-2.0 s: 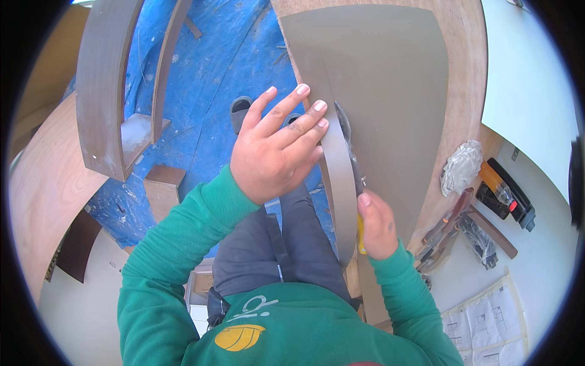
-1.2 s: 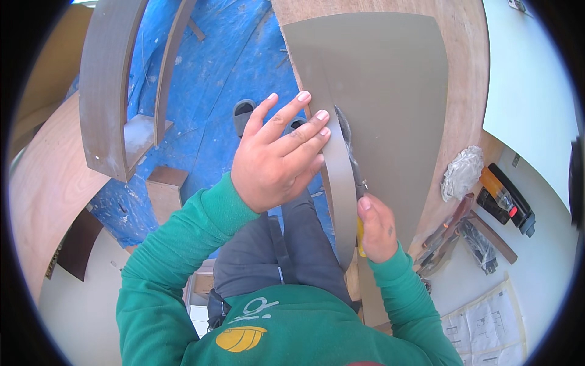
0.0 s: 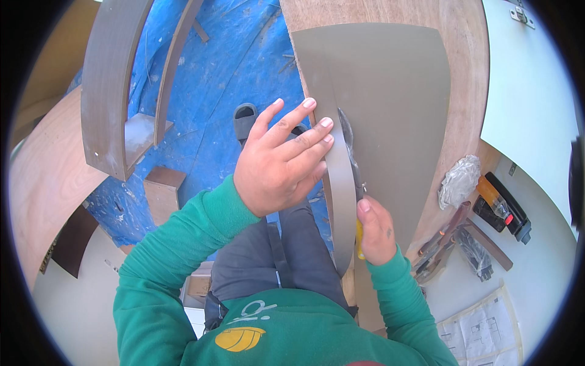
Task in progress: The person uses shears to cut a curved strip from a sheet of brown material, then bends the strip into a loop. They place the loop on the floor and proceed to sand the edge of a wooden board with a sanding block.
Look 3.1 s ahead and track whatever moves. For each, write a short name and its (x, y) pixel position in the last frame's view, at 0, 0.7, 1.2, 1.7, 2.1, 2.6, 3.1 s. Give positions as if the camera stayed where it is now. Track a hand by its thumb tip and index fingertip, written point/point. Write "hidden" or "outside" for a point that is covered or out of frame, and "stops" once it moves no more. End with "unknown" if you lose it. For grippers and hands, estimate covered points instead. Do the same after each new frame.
yellow-handled metal shears: (357, 183) (360, 181) (360, 180) (360, 177) (359, 174) stops
right hand: (363, 200)/(352, 213) (364, 196)/(353, 212) (363, 196)/(352, 210) (364, 191)/(350, 207) (363, 189)/(351, 204) stops

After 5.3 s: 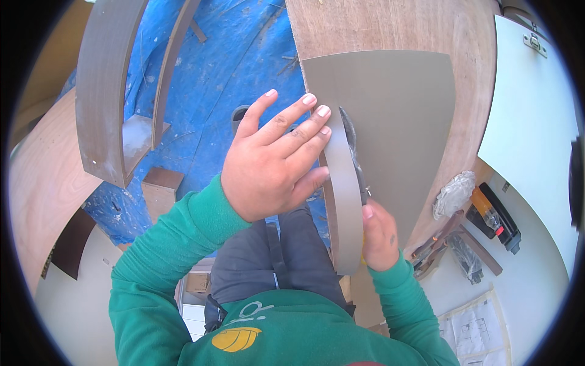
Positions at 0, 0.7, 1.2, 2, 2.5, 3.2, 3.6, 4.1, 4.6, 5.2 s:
yellow-handled metal shears: (362, 186) (361, 182) (362, 175) (360, 169) (360, 166) (360, 160) (360, 158) (360, 156) (360, 153) (360, 148)
long narrow brown laminate strip: (349, 224) (348, 224) (348, 222) (346, 217) (347, 214) (347, 213) (346, 213) stops
right hand: (366, 205)/(353, 218) (366, 200)/(352, 215) (367, 192)/(353, 208) (368, 184)/(351, 203) (367, 182)/(350, 201) (368, 174)/(347, 195) (368, 174)/(348, 194) (369, 172)/(347, 195) (370, 169)/(348, 190) (369, 162)/(344, 183)

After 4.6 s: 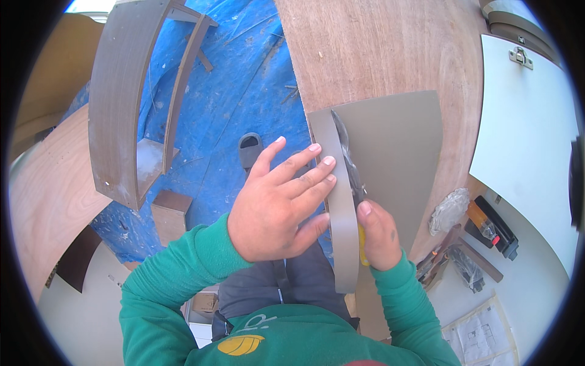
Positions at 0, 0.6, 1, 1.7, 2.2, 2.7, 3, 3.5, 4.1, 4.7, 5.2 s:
yellow-handled metal shears: (357, 188) (355, 184) (361, 195) (435, 276) (397, 324) (358, 346) (353, 345) (359, 336) (401, 295) (425, 264) (430, 278)
long narrow brown laminate strip: (345, 242) (345, 244) (354, 258) (363, 302) (351, 321) outside outside (122, 241) (95, 171) (206, 250) hidden
right hand: (365, 201)/(348, 219) (364, 196)/(344, 213) (369, 202)/(349, 214) (417, 262)/(396, 262) (367, 301)/(356, 296) (330, 315)/(324, 309) (344, 315)/(336, 306) (351, 305)/(343, 296) (378, 266)/(385, 264) (396, 242)/(419, 241) (396, 244)/(418, 238)

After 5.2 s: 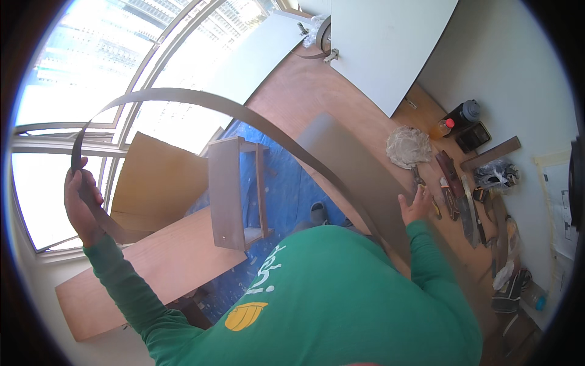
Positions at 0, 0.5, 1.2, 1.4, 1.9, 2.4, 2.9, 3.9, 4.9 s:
long narrow brown laminate strip: (267, 128) (299, 122) (297, 146) (298, 151) (300, 154) (298, 163) (312, 160) (313, 149) (313, 154)
left hand: (74, 172)/(83, 159) (154, 174)/(153, 160) (266, 232)/(273, 218) (274, 234)/(280, 222) (289, 241)/(293, 229) (285, 237)/(294, 226) (250, 218)/(262, 223) (285, 215)/(286, 222) (286, 224)/(293, 223)
right hand: (399, 197)/(419, 186) (355, 196)/(358, 196) (361, 196)/(362, 195) (359, 187)/(360, 187) (364, 180)/(366, 175) (341, 221)/(335, 205) (346, 201)/(352, 184) (347, 197)/(355, 183) (347, 202)/(356, 189)

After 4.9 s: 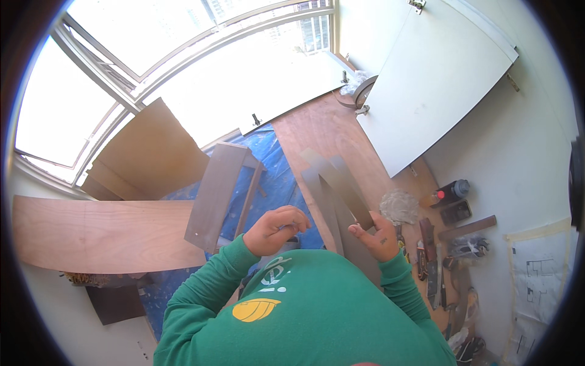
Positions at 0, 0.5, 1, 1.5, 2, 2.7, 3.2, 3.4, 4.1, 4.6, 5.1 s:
long narrow brown laminate strip: (335, 181) (328, 190) (334, 179) (335, 212) (318, 147) (329, 166) (325, 175) (326, 187) (303, 187) (279, 211) (243, 175)
left hand: (297, 230)/(303, 231) (303, 219)/(306, 216) (309, 211)/(305, 207) (306, 186)/(313, 173) (167, 134)/(162, 133) (250, 203)/(264, 202) (317, 210)/(320, 206) (313, 188)/(327, 196) (242, 117)/(267, 122) (192, 120)/(208, 142) (75, 106)/(80, 110)
right hand: (351, 228)/(358, 221) (347, 232)/(354, 224) (345, 233)/(354, 213) (341, 241)/(346, 212) (367, 202)/(375, 186) (349, 217)/(354, 218) (340, 221)/(341, 217) (333, 230)/(330, 220) (331, 235)/(335, 238) (334, 245)/(337, 245) (345, 258)/(346, 256)

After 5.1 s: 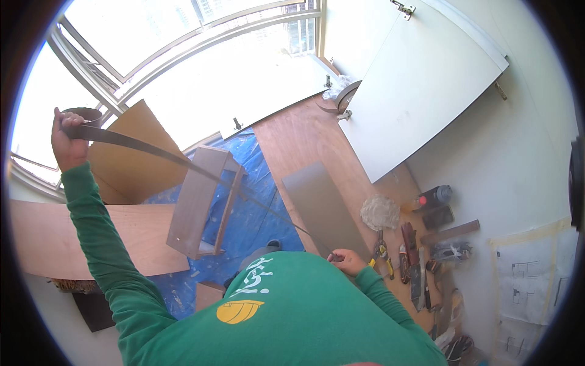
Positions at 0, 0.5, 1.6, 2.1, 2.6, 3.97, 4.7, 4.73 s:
long narrow brown laminate strip: (224, 183) (323, 134) (278, 190) (297, 161) (286, 176) (313, 208) (346, 221) (347, 223)
left hand: (60, 107)/(64, 113) (205, 200)/(194, 212) (241, 143)/(249, 140) (319, 214)/(320, 210) (290, 190)/(308, 198) (315, 178)/(315, 198) (336, 235)/(341, 216) (340, 240)/(345, 216)
right hand: (328, 264)/(328, 262) (343, 217)/(345, 221) (322, 257)/(324, 241) (331, 218)/(333, 204) (331, 232)/(330, 220) (318, 250)/(318, 228) (348, 230)/(347, 229) (348, 231)/(347, 231)

